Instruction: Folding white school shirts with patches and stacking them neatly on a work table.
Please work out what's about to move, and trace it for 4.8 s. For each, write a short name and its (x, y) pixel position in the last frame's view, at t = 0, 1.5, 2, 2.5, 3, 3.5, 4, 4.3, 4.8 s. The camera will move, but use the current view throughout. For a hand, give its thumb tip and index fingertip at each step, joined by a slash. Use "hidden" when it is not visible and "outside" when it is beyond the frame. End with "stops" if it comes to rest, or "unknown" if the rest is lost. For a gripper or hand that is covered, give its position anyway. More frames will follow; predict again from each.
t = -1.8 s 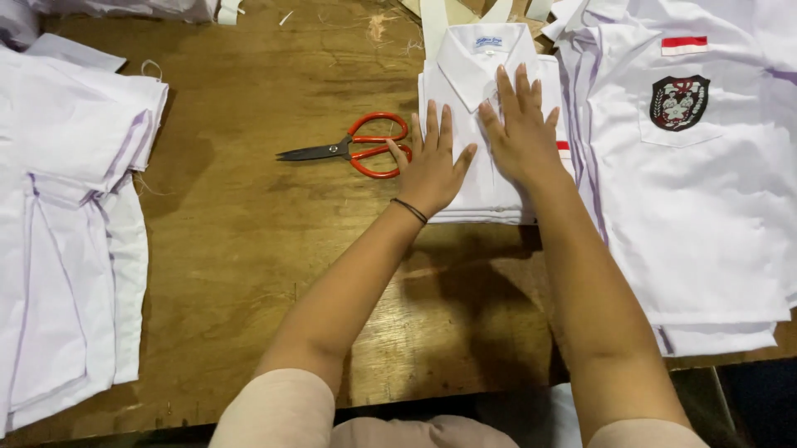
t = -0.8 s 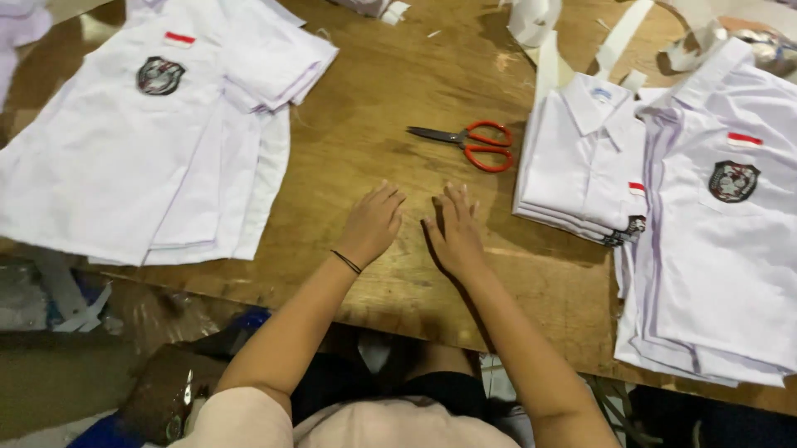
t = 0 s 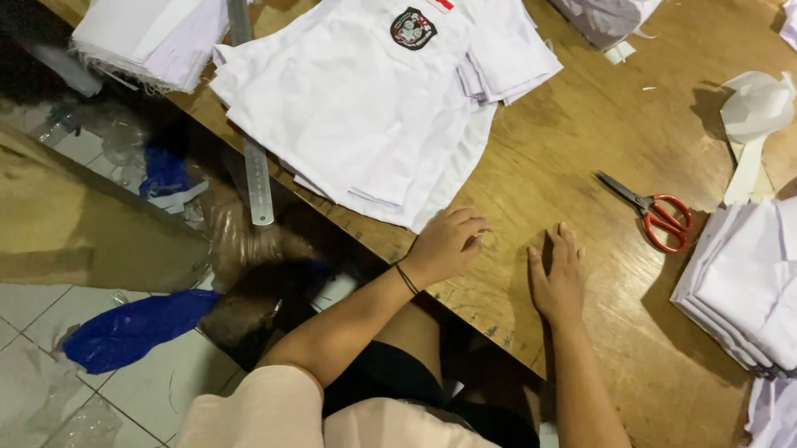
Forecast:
white school shirt with patches: (374, 81) (418, 95) (593, 248) (555, 276) (562, 285) (608, 298) (621, 310) (673, 330) (723, 348)
left hand: (481, 241)/(489, 229) (503, 120)/(504, 112) (602, 252)/(618, 248) (554, 285)/(545, 251) (607, 317)/(610, 279) (625, 200)/(607, 198) (641, 216)/(624, 211) (724, 264)/(684, 245) outside
right hand: (529, 250)/(548, 233) (521, 89)/(521, 100) outside/(790, 260) (763, 315)/outside (662, 282)/(663, 268) outside outside outside outside

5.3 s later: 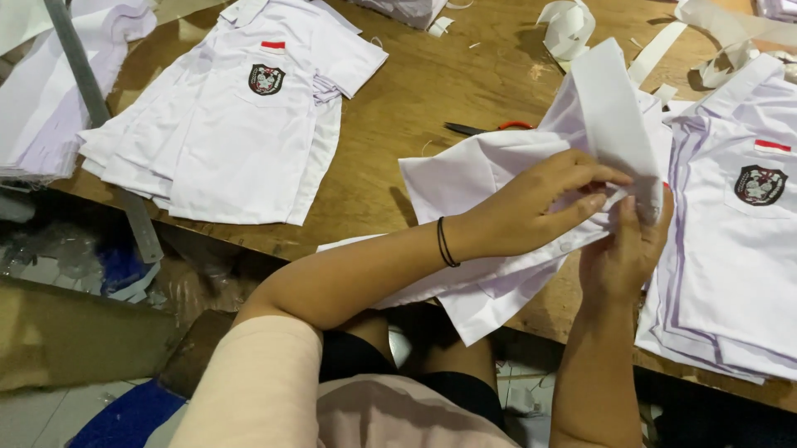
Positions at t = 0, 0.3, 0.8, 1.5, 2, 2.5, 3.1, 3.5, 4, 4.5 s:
white school shirt with patches: (523, 187) (604, 223) (515, 232) (492, 215) (482, 210) (465, 214) (455, 243) (447, 243) (450, 240) (455, 245)
left hand: (598, 200)/(628, 181) (519, 275)/(528, 225) (515, 214)/(490, 131) (444, 150)/(446, 105) (399, 107)/(409, 115) (397, 103)/(400, 118) (383, 175)/(381, 168) (366, 169)/(364, 157) (494, 232)/(496, 210) (515, 221)/(489, 199)
right hand: (632, 202)/(656, 179) (775, 215)/(773, 206) (572, 207)/(579, 179) (564, 181)/(577, 166) (582, 162)/(602, 161) (549, 173)/(559, 166) (506, 206)/(512, 202) (509, 207)/(514, 205) (523, 205)/(517, 221) (513, 213)/(505, 206)

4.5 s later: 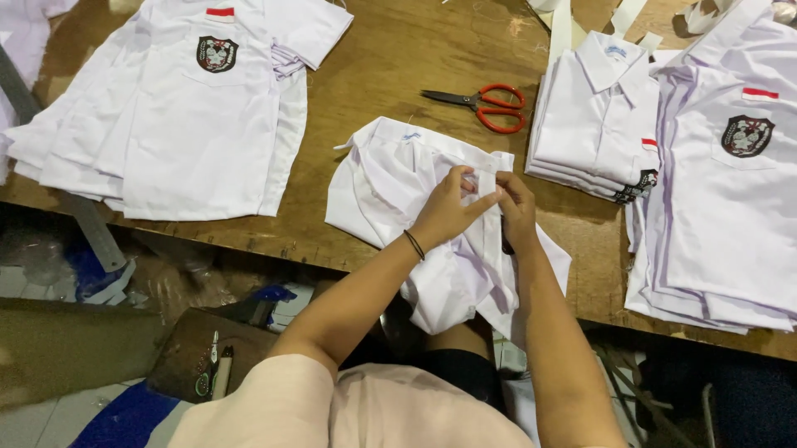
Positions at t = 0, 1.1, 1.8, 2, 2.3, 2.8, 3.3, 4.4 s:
white school shirt with patches: (438, 224) (441, 227) (448, 253) (452, 254) (449, 246) (444, 245) (445, 254) (412, 227)
left hand: (500, 195)/(471, 172) (389, 190)/(396, 177) (352, 203)/(360, 179) (345, 197)/(354, 168) (354, 190)/(352, 161) (340, 216)/(314, 187) (443, 188)/(425, 165) (249, 101)/(233, 73)
right hand: (497, 185)/(489, 178) (517, 220)/(530, 201) (562, 243)/(562, 246) (568, 255)/(570, 257) (572, 256)/(572, 248) (551, 264)/(547, 255) (531, 282)/(523, 263) (623, 250)/(622, 246)

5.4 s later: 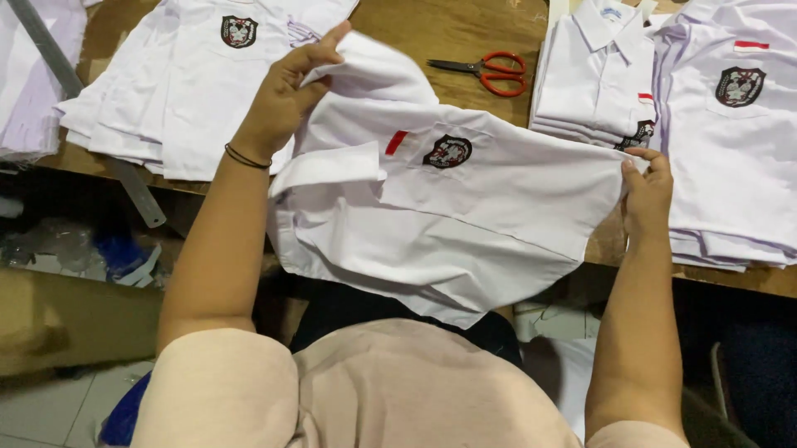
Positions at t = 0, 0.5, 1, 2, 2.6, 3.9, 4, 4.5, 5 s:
white school shirt with patches: (436, 199) (448, 201) (452, 200) (454, 205) (463, 205) (465, 209) (465, 209) (460, 207) (460, 204)
left hand: (332, 83)/(342, 64) (345, 117)/(338, 93) (339, 123)/(332, 123) (304, 176)/(320, 184) (396, 96)/(365, 77) (427, 154)/(424, 127) (430, 152)/(424, 125) (412, 137)/(416, 123) (360, 134)/(366, 118)
right hand: (629, 161)/(633, 152) (598, 172)/(614, 159) (598, 185)/(611, 169) (601, 190)/(604, 181) (602, 190)/(603, 183) (608, 189)/(608, 182) (611, 190)/(611, 180) (606, 191)/(618, 193) (611, 199)/(614, 218)

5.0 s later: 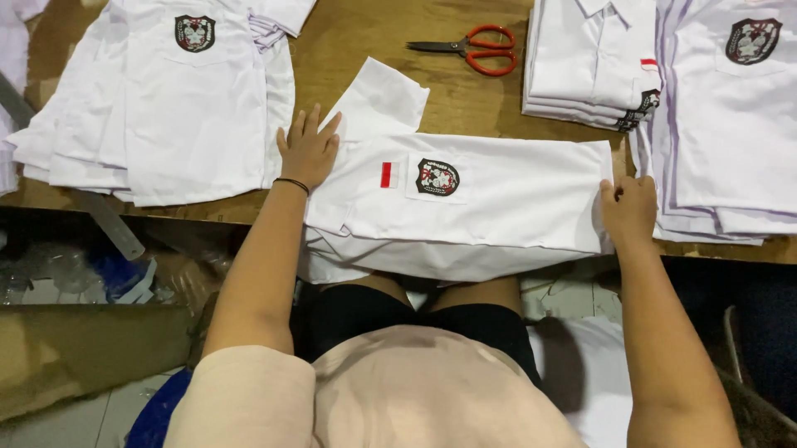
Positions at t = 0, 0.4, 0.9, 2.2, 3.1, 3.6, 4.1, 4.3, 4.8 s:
left hand: (332, 135)/(339, 116) (330, 134)/(334, 112) (330, 134)/(332, 111) (336, 121)/(333, 104) (351, 171)/(335, 132) (304, 174)/(285, 187) (299, 168)/(286, 179) (298, 167)/(286, 179) (289, 164)/(279, 174)
right hand: (609, 179)/(613, 198) (625, 183)/(632, 206) (609, 195)/(626, 208) (597, 167)/(612, 150) (572, 191)/(595, 167) (628, 211)/(615, 216) (611, 227)/(612, 227) (614, 224)/(607, 232) (623, 210)/(621, 221)

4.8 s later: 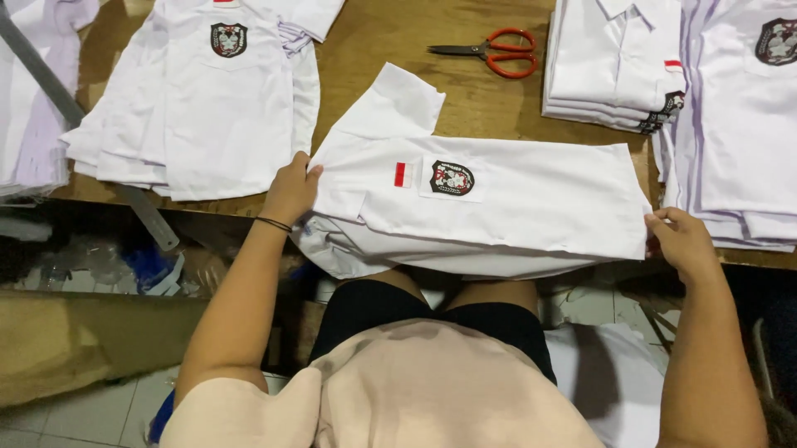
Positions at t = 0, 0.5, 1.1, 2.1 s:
left hand: (317, 166)/(307, 175) (315, 169)/(303, 179) (321, 179)/(310, 177) (342, 123)/(340, 96)
right hand: (647, 215)/(646, 226) (647, 213)/(644, 222) (622, 203)/(640, 220) (637, 182)/(647, 200)

